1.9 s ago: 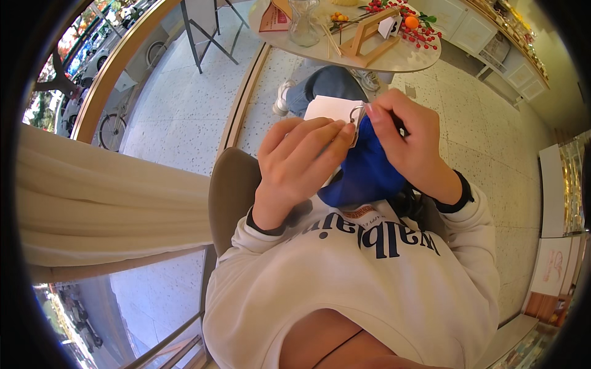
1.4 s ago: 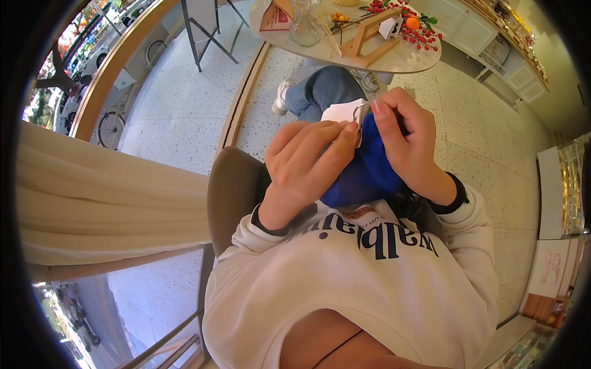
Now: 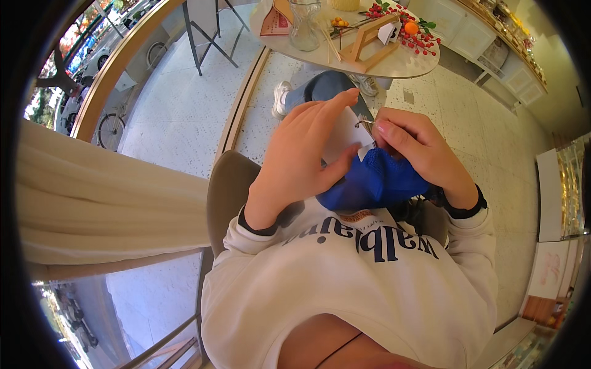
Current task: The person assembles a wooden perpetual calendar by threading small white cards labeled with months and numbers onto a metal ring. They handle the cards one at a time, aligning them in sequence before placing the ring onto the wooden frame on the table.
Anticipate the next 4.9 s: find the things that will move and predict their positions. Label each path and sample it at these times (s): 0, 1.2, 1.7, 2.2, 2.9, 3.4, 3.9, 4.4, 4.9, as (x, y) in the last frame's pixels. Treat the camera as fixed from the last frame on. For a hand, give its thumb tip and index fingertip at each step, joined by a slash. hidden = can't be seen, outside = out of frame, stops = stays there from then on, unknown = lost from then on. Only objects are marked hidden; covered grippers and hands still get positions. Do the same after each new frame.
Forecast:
white month cards on metal ring: (349, 134) (339, 138) (339, 140) (355, 139) (349, 123) (378, 80) (382, 41) (373, 40) (380, 49)
blue cloth: (374, 183) (368, 183) (360, 189) (374, 178) (380, 168) (382, 126) (408, 72) (414, 60) (392, 56)
left hand: (355, 155)/(360, 96) (343, 146)/(347, 109) (332, 135)/(341, 116) (343, 133)/(340, 123) (335, 96)/(339, 96) (374, 76)/(374, 72) (368, 26)/(373, 36) (361, 24)/(366, 33) (374, 43)/(375, 48)
right hand: (379, 125)/(385, 146) (366, 141)/(375, 142) (364, 170)/(369, 164) (360, 132)/(364, 126) (375, 120)/(377, 114) (383, 77)/(380, 82) (415, 44)/(408, 38) (408, 44)/(406, 44) (383, 41)/(383, 45)

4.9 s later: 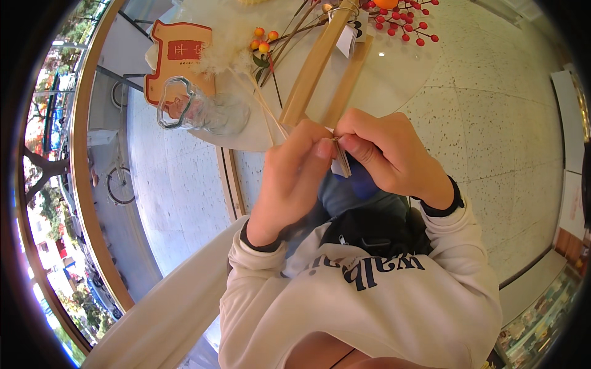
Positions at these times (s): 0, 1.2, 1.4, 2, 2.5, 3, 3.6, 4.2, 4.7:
white month cards on metal ring: (341, 160) (341, 122) (321, 106) (310, 97) (317, 93) (316, 99) (321, 102) (323, 107) (319, 109)
blue cloth: (362, 181) (360, 167) (349, 162) (336, 158) (338, 152) (338, 150) (336, 161) stops
left hand: (327, 144)/(332, 144) (252, 97)/(268, 84) (274, 92)/(287, 78) (321, 111)/(285, 64) (315, 107)/(295, 76) (303, 92)/(301, 85) (311, 115)/(299, 87) (321, 119)/(300, 99) (329, 121)/(302, 93)
right hand: (342, 138)/(345, 143) (346, 105)/(347, 109) (329, 93)/(330, 95) (312, 94)/(297, 62) (319, 92)/(301, 56) (323, 95)/(323, 74) (323, 92)/(327, 91) (320, 102)/(330, 107) (315, 101)/(322, 110)

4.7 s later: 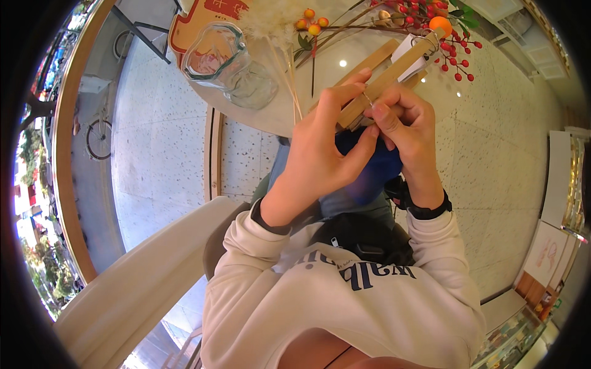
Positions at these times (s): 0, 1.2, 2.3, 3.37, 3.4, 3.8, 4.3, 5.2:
white number 2 cards on metal ring: (409, 59) (409, 59) (409, 59) (408, 59) (408, 57) (400, 69) (396, 75) (400, 70)
blue cloth: (371, 169) (372, 167) (371, 180) (395, 156) (394, 153) (389, 156) (397, 149) (407, 138)
wooden calendar frame: (381, 83) (377, 80) (364, 86) (369, 82) (375, 82) stops
left hand: (372, 125)/(360, 89) (368, 118)/(363, 78) (340, 118)/(321, 59) (334, 111)/(318, 69) (333, 110)/(319, 67) (340, 63)/(345, 34) (376, 45)/(378, 34) (390, 44)/(399, 31)
right hand: (370, 102)/(370, 113) (385, 97)/(385, 94) (337, 123)/(359, 78) (400, 74)/(412, 57) (399, 70)/(411, 54) (392, 76)/(396, 72) (397, 63)/(399, 58) (418, 58)/(422, 51)

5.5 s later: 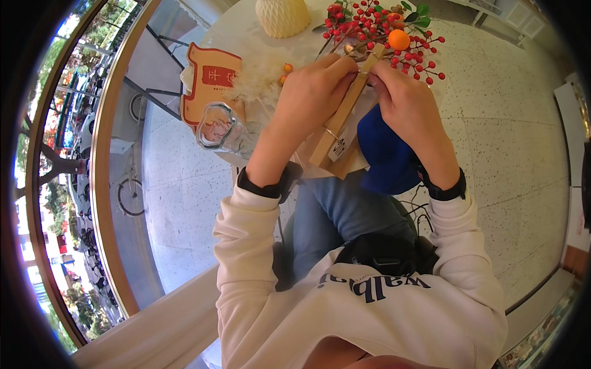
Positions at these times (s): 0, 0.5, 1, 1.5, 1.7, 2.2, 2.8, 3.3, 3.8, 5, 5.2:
white number 2 cards on metal ring: (362, 92) (367, 94) (366, 103) (366, 117) (370, 121) (376, 146) (351, 273) (370, 355) (375, 350) (382, 352) (374, 347)
blue cloth: (386, 152) (378, 154) (382, 157) (387, 165) (388, 168) (394, 189) (360, 298) (371, 367) (377, 360) outside (375, 361)
left hand: (353, 77)/(352, 71) (350, 80)/(354, 73) (341, 81)/(347, 72) (346, 119)/(339, 78) (337, 113)/(335, 79) (357, 152)/(358, 134) (342, 265)/(344, 271) (365, 355)/outside (373, 350)/(369, 361) (371, 347)/(371, 357) (356, 346)/(353, 350)
right hand: (373, 80)/(376, 74) (370, 79)/(374, 73) (379, 78)/(380, 79) (386, 94)/(387, 96) (398, 102)/(393, 106) (431, 121)/(415, 130) (363, 281)/(363, 280) (379, 367)/(385, 353) (382, 357)/(390, 349) outside/(371, 360) (377, 353)/(372, 361)

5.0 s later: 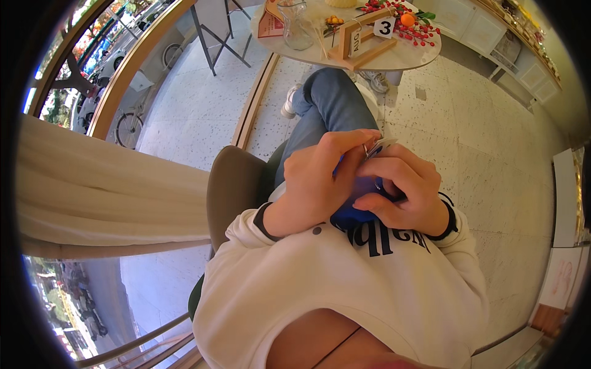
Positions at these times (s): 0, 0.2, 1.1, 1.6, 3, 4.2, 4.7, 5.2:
white number 2 cards on metal ring: (379, 148) (366, 152) (376, 163) (375, 164) (367, 143) (349, 144) (343, 152) (352, 142)
blue cloth: (356, 205) (365, 197) (372, 200) (374, 201) (371, 188) (372, 189) (372, 190) (369, 182)
left hand: (364, 144)/(367, 132) (345, 131)/(343, 124) (385, 185)/(372, 164) (367, 164)/(369, 161) (356, 137)/(363, 132) (354, 162)/(360, 121) (350, 170)/(359, 123) (337, 146)/(329, 96)
right hand: (350, 202)/(362, 168) (366, 190)/(364, 166) (390, 163)/(388, 170) (394, 158)/(393, 170) (387, 148)/(381, 147) (373, 154)/(373, 154) (363, 154)/(372, 157) (362, 148)/(374, 150)

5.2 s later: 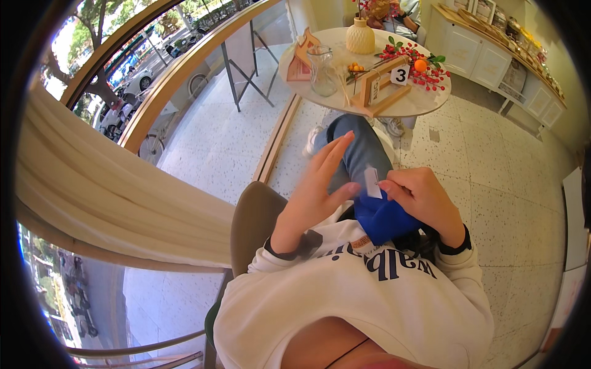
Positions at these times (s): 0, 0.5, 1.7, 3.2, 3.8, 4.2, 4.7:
white number 2 cards on metal ring: (372, 182) (375, 190) (326, 168) (313, 161) (307, 166) (315, 167) (327, 177)
blue cloth: (385, 218) (395, 218) (362, 170) (339, 201) (372, 187) (348, 192) (346, 186)
left hand: (360, 185)/(354, 142) (353, 179)/(357, 164) (312, 139)/(336, 133) (292, 143)/(322, 140) (276, 139)/(309, 134) (289, 140)/(319, 135) (303, 148)/(331, 141)
right hand: (380, 187)/(390, 189) (397, 163)/(402, 193) (360, 125)/(369, 136) (322, 187)/(315, 180) (397, 163)/(400, 155) (339, 173)/(345, 163) (325, 159)/(324, 152)

